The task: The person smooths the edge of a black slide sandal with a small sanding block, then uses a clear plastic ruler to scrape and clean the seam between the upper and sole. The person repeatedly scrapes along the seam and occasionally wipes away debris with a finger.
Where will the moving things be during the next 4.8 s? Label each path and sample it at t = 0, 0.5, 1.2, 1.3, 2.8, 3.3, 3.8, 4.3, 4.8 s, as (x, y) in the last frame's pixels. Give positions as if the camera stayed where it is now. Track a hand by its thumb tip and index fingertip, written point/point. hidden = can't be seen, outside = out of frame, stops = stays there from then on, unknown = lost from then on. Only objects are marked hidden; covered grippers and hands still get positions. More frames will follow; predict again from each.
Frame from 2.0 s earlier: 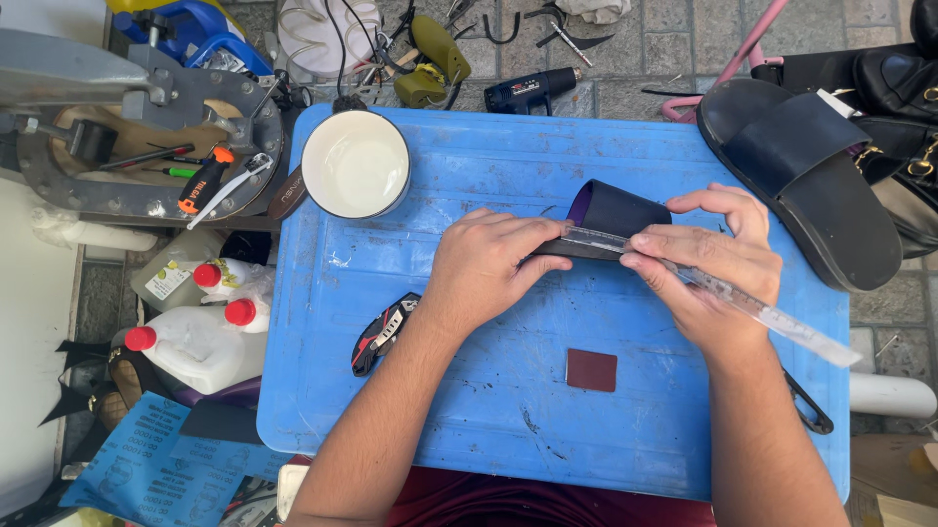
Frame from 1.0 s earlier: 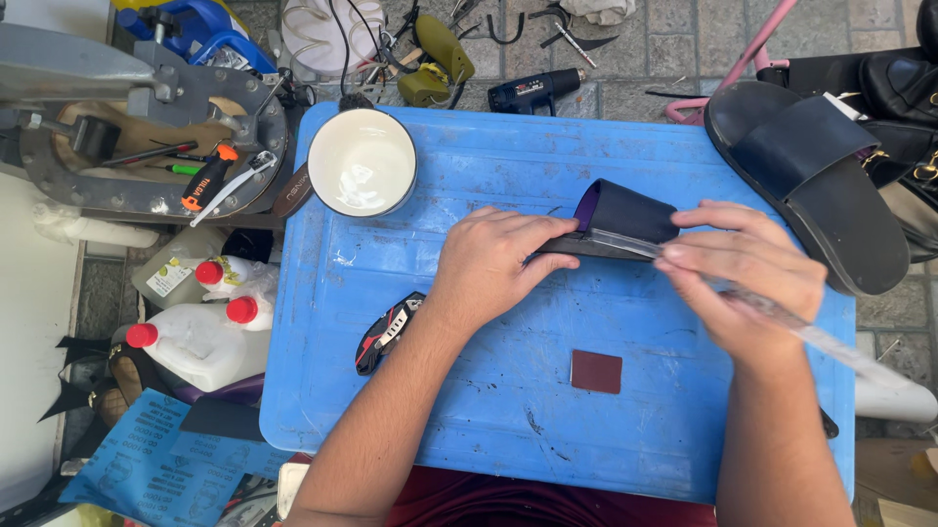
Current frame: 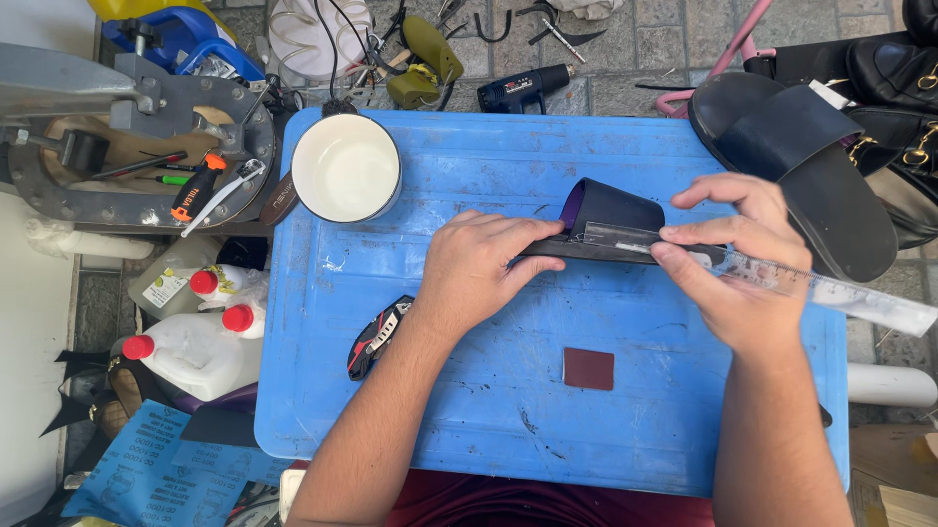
clear plastic ruler: (758, 272) (769, 259) (767, 261) (765, 263) (743, 279) stops
left hand: (565, 268)/(557, 231) (568, 270)/(558, 228) (609, 249)/(597, 232) (611, 242)/(595, 225) (603, 247)/(576, 225) (550, 258)/(540, 251) (564, 249)/(557, 229) (574, 247)/(558, 251) (524, 247)/(515, 238)
right hand: (659, 249)/(673, 238) (686, 243)/(698, 235) (731, 224)/(738, 212) (730, 225)/(735, 212) (704, 238)/(708, 216) stops

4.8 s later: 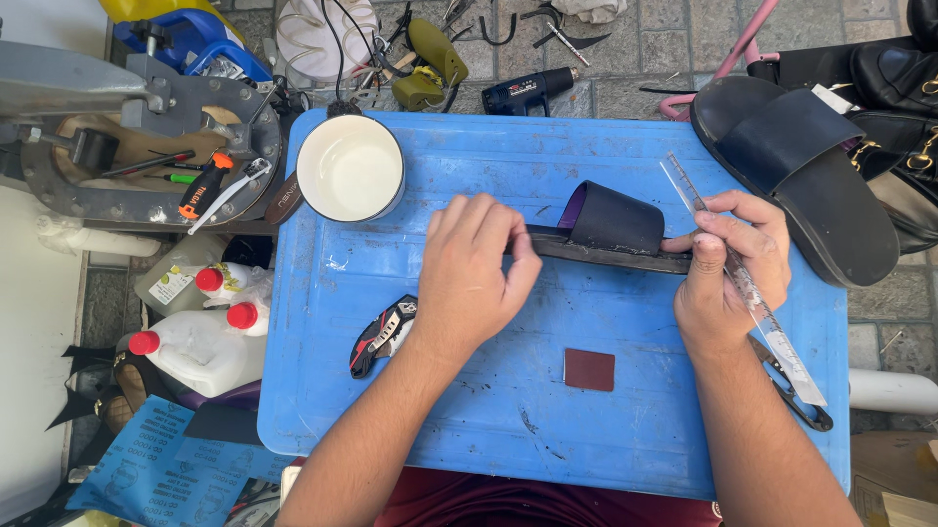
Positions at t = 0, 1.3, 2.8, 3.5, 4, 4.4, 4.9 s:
clear plastic ruler: (742, 278) (757, 271) (695, 291) (725, 286) (738, 281) (715, 281) (737, 281)
left hand: (526, 246)/(517, 237) (577, 268)/(554, 227) stops
right hand: (703, 232)/(709, 218) (700, 255)/(704, 246) (649, 260)/(663, 254) (665, 249)/(677, 245) (669, 245)/(677, 242) (658, 243)/(667, 240) (665, 245)/(676, 242)

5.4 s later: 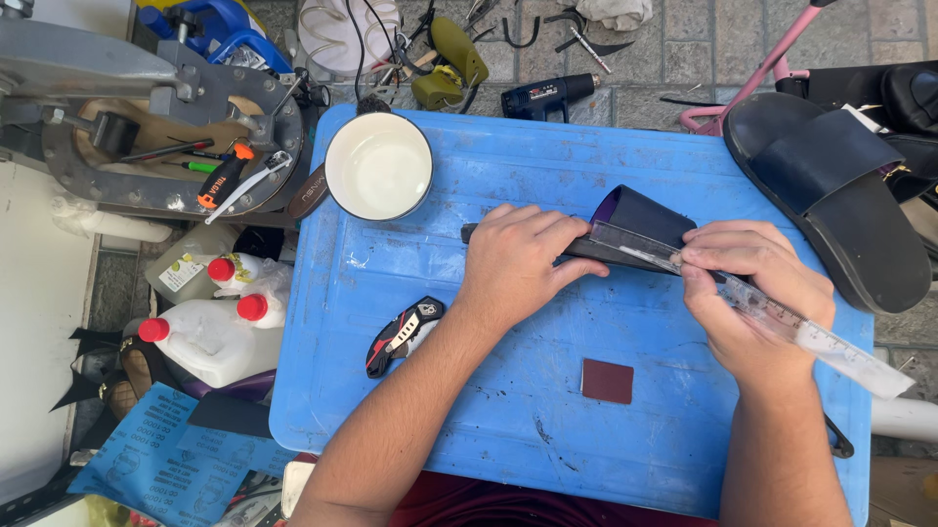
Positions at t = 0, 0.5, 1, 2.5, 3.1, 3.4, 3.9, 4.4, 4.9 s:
clear plastic ruler: (749, 300) (785, 281) (795, 283) (788, 284) (807, 286) (849, 284) (840, 302) stops
left hand: (608, 276)/(582, 233) (592, 252)/(583, 234) (607, 256)/(572, 222) (612, 256)/(600, 231) (596, 262)/(576, 245) (614, 274)/(617, 203) (617, 273)/(624, 196) stops
right hand: (688, 265)/(699, 259) (778, 274)/(787, 263) (795, 275)/(796, 261) (778, 266)/(778, 251) (804, 268)/(780, 255) (753, 260)/(776, 265) (754, 265)/(787, 266) (759, 265)/(787, 278) (747, 260)/(777, 272)

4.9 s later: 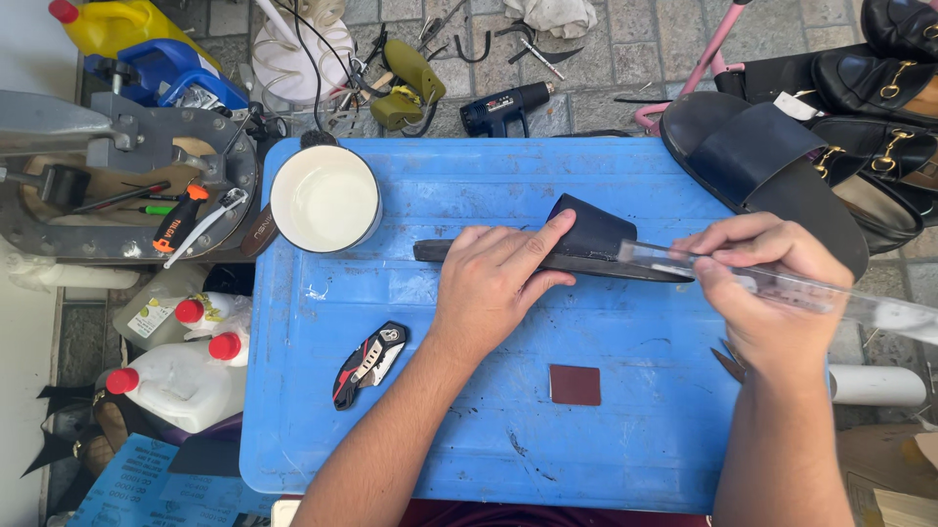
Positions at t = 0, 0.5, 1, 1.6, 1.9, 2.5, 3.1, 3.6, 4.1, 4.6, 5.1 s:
clear plastic ruler: (786, 288) (779, 293) (788, 283) (818, 269) (823, 269) (743, 251) (743, 251) (742, 255) (745, 266) (745, 265) (754, 263)
left hand: (572, 286)/(569, 209) (573, 287)/(570, 209) (572, 286)/(569, 212) (572, 286)/(570, 214) (576, 286)/(580, 230) (606, 279)/(607, 263) (627, 265)/(607, 264) (573, 267)/(568, 260) (606, 270)/(595, 244) (610, 254)/(598, 223) (592, 260)/(619, 224)
right hand: (693, 259)/(722, 269) (690, 261)/(715, 272) (692, 255)/(719, 266) (763, 238)/(777, 250) (761, 248)/(752, 238) (650, 301)/(659, 264) (649, 297)/(659, 261) (650, 301)/(660, 264) (652, 299)/(667, 281) (653, 291)/(671, 280) (652, 287)/(669, 274)

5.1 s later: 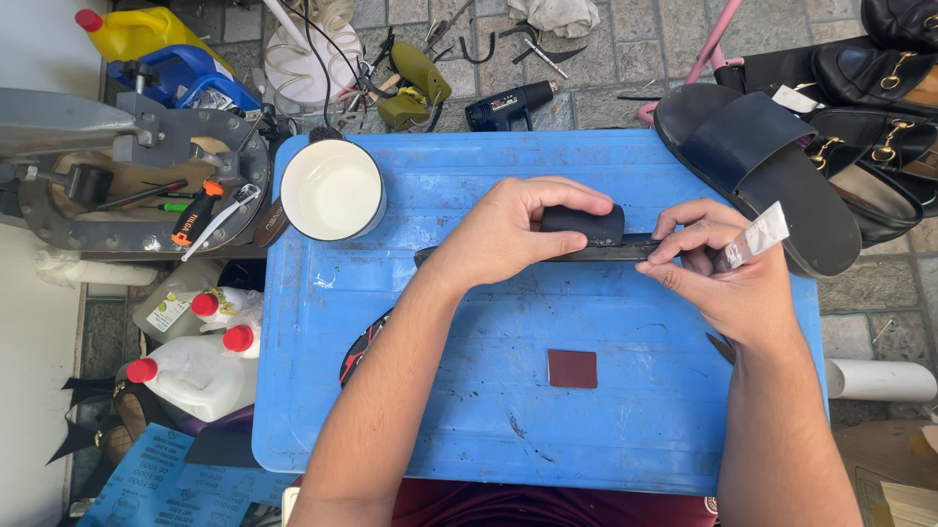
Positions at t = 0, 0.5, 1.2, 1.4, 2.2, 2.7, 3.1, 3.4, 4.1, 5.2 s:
left hand: (582, 247)/(608, 212) (594, 252)/(616, 202) (612, 242)/(622, 182) (624, 247)/(623, 201) (615, 238)/(626, 183) (602, 242)/(618, 197) (608, 235)/(617, 199) (616, 210)/(608, 187) (610, 249)/(601, 234) (603, 242)/(595, 235)
right hand: (643, 274)/(659, 260) (645, 276)/(662, 264) (642, 272)/(662, 260) (644, 269)/(663, 257) (642, 263)/(664, 253) (642, 261)/(667, 253) (641, 260)/(665, 250) (640, 255)/(663, 247) stops

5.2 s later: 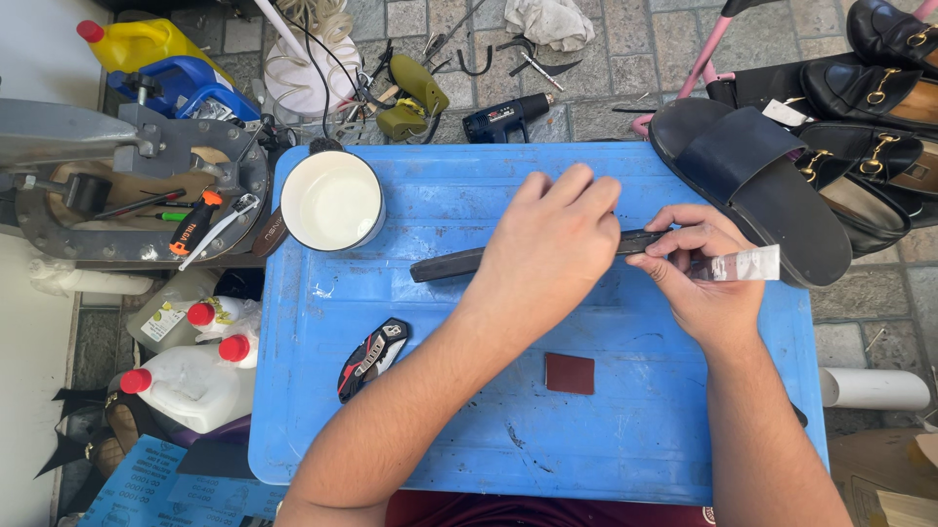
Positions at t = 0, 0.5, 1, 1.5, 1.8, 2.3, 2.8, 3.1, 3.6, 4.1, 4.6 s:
clear plastic ruler: (730, 268) (725, 268) (727, 269) (727, 270) (728, 269) (728, 269) (728, 271) (812, 262) (764, 250) (752, 254) (746, 250)
left hand: (600, 248)/(593, 241) (616, 250)/(609, 237) (595, 251)/(595, 235) (561, 232)/(549, 228) (554, 248)/(550, 228) (574, 256)/(572, 241) (540, 277)/(507, 238) (538, 284)/(524, 244) stops
right hand: (634, 259)/(656, 251) (630, 259)/(652, 249) (630, 258)/(653, 251) (631, 259)/(655, 251) (632, 260)/(655, 252) (630, 261)/(654, 253) (636, 262)/(659, 254) (867, 242)/(782, 232) (723, 258)/(708, 241) (699, 260)/(689, 252) (688, 248)/(680, 241)

